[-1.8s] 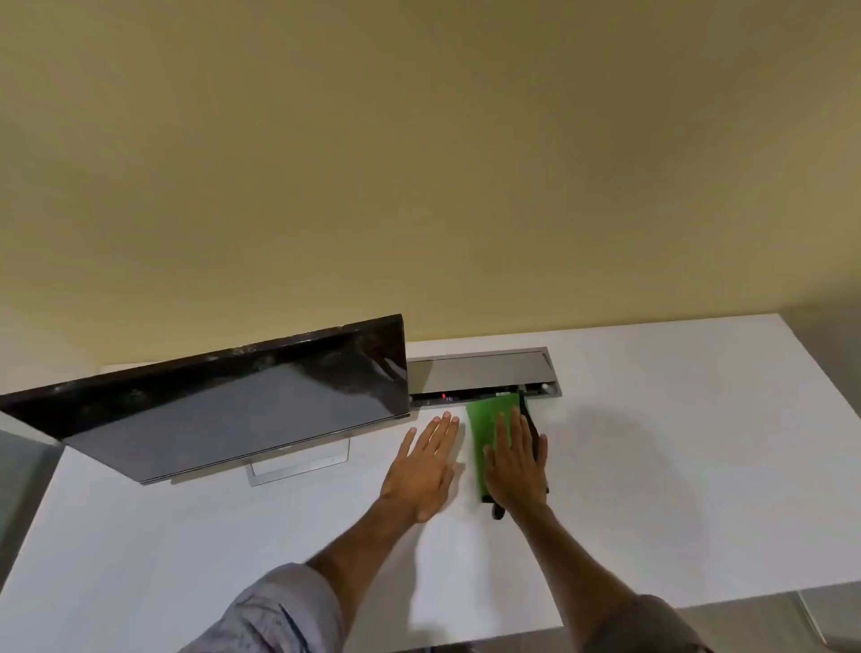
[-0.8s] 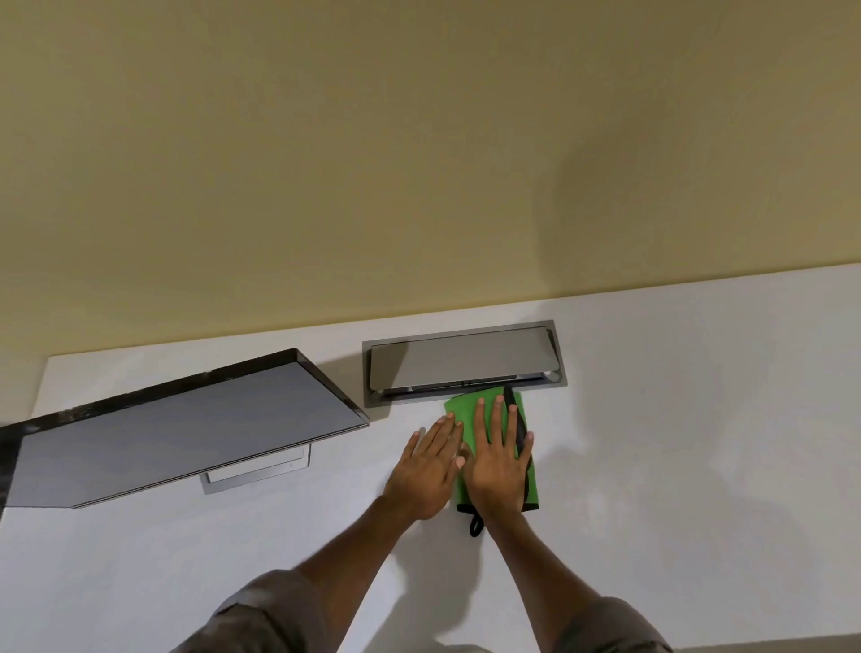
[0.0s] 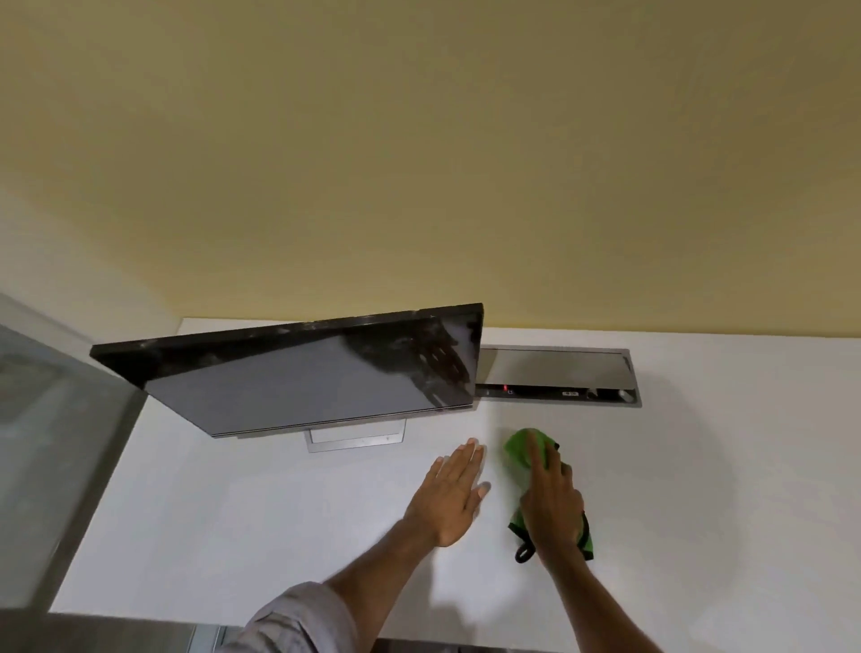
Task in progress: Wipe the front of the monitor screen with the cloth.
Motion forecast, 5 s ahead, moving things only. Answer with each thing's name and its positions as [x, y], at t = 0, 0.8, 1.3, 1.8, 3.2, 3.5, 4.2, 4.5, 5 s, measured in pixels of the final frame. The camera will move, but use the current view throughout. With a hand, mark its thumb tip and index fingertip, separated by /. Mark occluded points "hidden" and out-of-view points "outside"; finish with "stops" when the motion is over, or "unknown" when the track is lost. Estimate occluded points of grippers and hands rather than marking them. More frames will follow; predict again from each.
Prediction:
green cloth with black trim: [545, 487] [270, 514] [110, 367] [204, 345] [221, 369] [299, 363] [277, 365] [398, 364] [321, 357]
left hand: [484, 484]/[479, 445] [155, 494]/[142, 449] [117, 414]/[97, 369] [105, 415]/[83, 370] [93, 396]/[107, 339] [94, 394]/[105, 338] [121, 374]/[127, 334] [126, 372]/[128, 338] [152, 364]/[154, 330]
right hand: [537, 508]/[531, 453] [259, 554]/[233, 480] [115, 406]/[16, 337] [161, 366]/[157, 341] [201, 404]/[158, 338] [282, 386]/[248, 323] [258, 393]/[220, 327] [372, 378]/[359, 312] [294, 390]/[268, 326]

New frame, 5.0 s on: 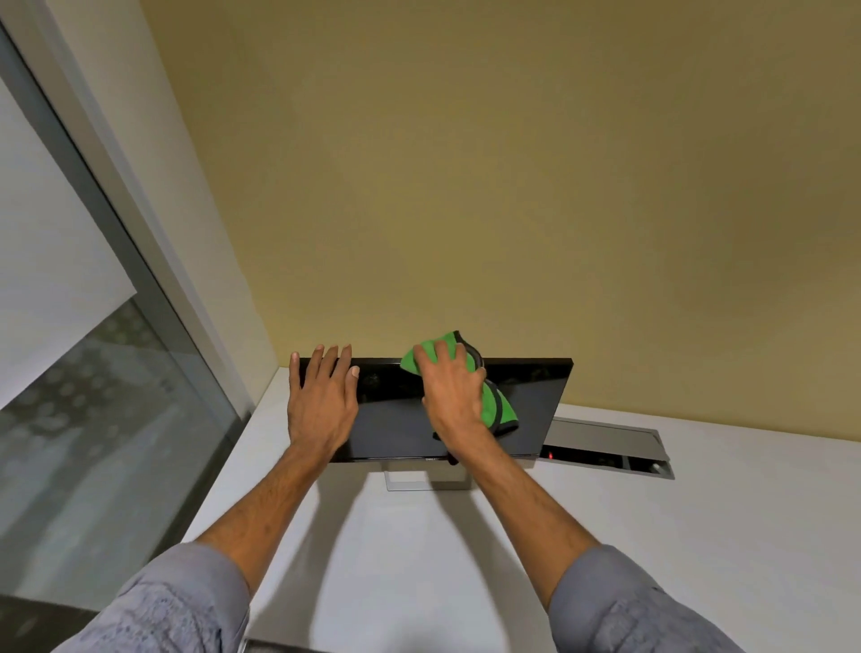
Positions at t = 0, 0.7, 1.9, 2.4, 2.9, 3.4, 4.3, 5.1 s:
green cloth with black trim: [460, 381] [560, 367] [436, 388] [367, 381] [496, 379] [565, 376] [396, 377] [352, 396]
left hand: [348, 371]/[340, 351] [356, 369]/[342, 352] [291, 375]/[294, 351] [283, 367]/[295, 350] [286, 366]/[297, 350] [288, 367]/[296, 349] [280, 361]/[297, 347] [275, 354]/[298, 345]
right hand: [438, 403]/[428, 354] [539, 382]/[533, 325] [398, 408]/[408, 352] [354, 404]/[339, 353] [483, 402]/[473, 350] [550, 389]/[553, 330] [415, 394]/[369, 348] [353, 420]/[301, 407]

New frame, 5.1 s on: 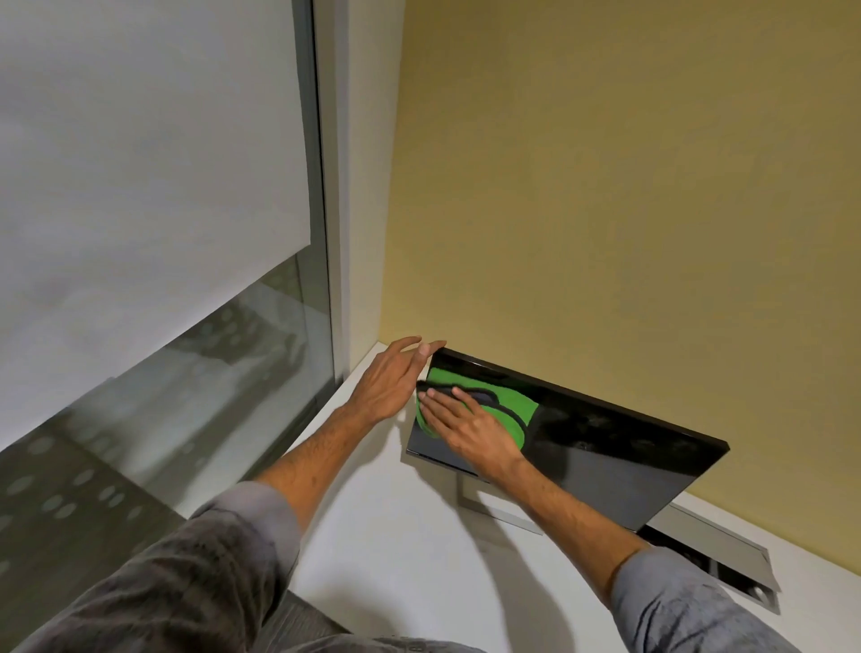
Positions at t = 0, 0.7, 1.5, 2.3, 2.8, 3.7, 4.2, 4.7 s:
green cloth with black trim: [475, 408] [470, 430] [477, 408] [470, 410] [463, 464] [458, 460] [448, 482] [450, 459]
right hand: [468, 432]/[424, 402] [450, 441]/[411, 418] [477, 419]/[429, 391] [475, 422]/[424, 390] [453, 481]/[415, 459] [447, 471]/[411, 441] [456, 498]/[409, 467] [449, 475]/[414, 435]

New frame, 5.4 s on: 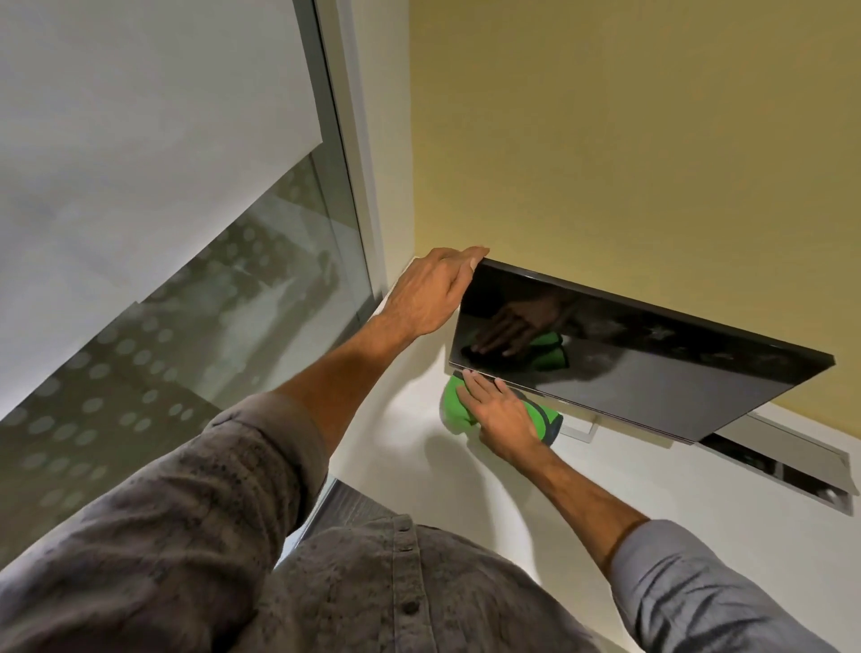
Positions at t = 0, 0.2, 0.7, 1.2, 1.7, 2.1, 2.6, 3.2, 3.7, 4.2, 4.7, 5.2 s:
green cloth with black trim: [498, 411] [502, 354] [534, 356] [529, 424] [507, 371] [492, 398] [539, 442] [533, 372] [557, 341] [536, 329] [608, 358] [585, 336]
left hand: [467, 259]/[478, 250] [475, 258]/[483, 251] [507, 276]/[518, 260] [510, 273]/[518, 257] [506, 277]/[518, 258] [503, 281]/[517, 259] [502, 283]/[517, 261] [503, 272]/[522, 262] [502, 274]/[520, 263] [499, 268]/[519, 262] [509, 272]/[523, 260] [532, 283]/[545, 267]
right hand: [499, 423]/[465, 383] [523, 382]/[480, 331] [532, 381]/[491, 333] [518, 445]/[490, 408] [518, 404]/[472, 356] [487, 416]/[454, 376] [529, 444]/[526, 416] [537, 411]/[538, 344] [536, 379]/[555, 309] [519, 361]/[513, 293] [595, 400]/[625, 333] [575, 373]/[586, 302]

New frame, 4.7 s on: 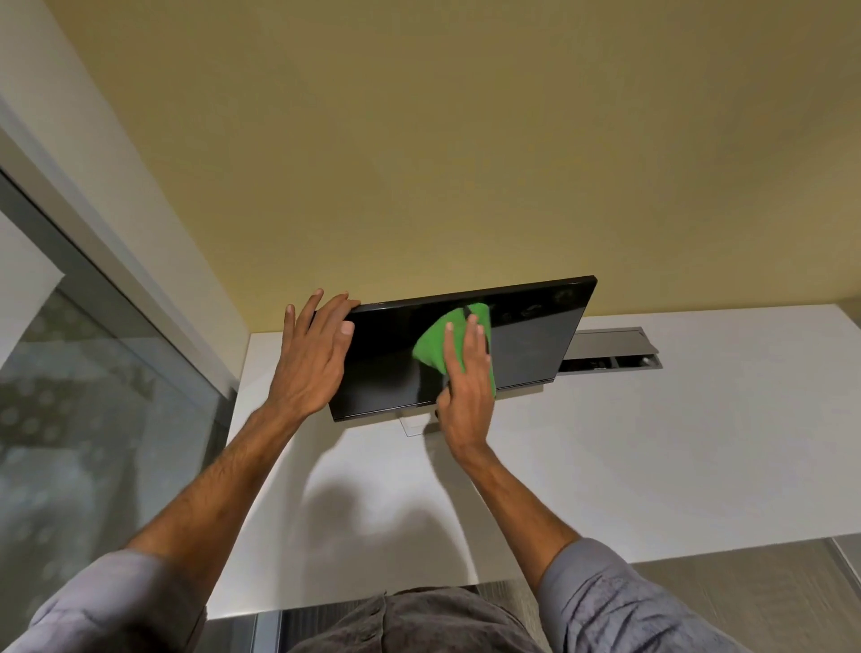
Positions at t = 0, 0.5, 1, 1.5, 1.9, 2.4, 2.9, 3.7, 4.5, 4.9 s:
green cloth with black trim: [459, 350] [433, 341] [456, 341] [441, 346] [537, 319] [541, 324] [472, 336] [511, 326] [552, 325] [451, 355]
left hand: [341, 320]/[350, 302] [365, 320]/[371, 299] [366, 324]/[370, 302] [368, 328]/[371, 303] [368, 326]/[372, 303] [372, 330]/[371, 304] [373, 333]/[371, 302] [378, 333]/[370, 299] stops
right hand: [467, 388]/[460, 325] [441, 375]/[418, 314] [464, 372]/[459, 309] [450, 380]/[422, 321] [545, 354]/[540, 288] [539, 348]/[567, 290] [481, 373]/[479, 305] [503, 349]/[535, 293] [545, 340]/[579, 297] [456, 374]/[477, 313]

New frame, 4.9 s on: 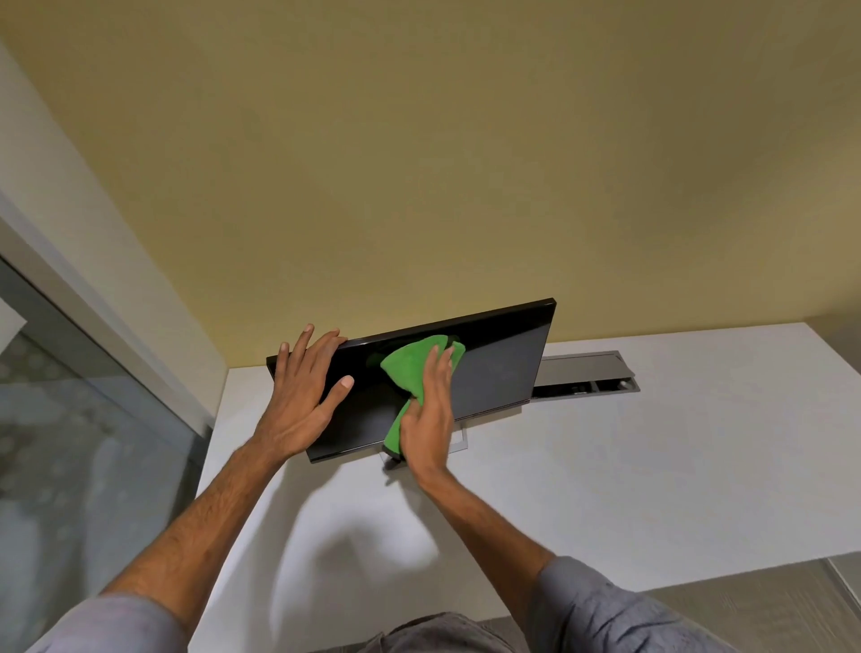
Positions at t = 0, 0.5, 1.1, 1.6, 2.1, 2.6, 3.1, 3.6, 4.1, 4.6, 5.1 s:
green cloth with black trim: [418, 388] [505, 347] [387, 392] [421, 373] [513, 349] [411, 403] [398, 397] [365, 423] [397, 366] [392, 409] [359, 459]
left hand: [347, 374]/[338, 337] [347, 372]/[339, 335] [339, 363]/[336, 332] [344, 371]/[339, 335] [343, 384]/[342, 339] [337, 397]/[342, 340] stops
right hand: [425, 406]/[442, 346] [506, 364]/[541, 314] [400, 412]/[402, 348] [434, 392]/[452, 335] [512, 361]/[548, 325] [407, 416]/[431, 363] [400, 399]/[437, 372] [369, 419]/[404, 402] [396, 384]/[433, 330] [392, 411]/[432, 389] [360, 452]/[392, 445]

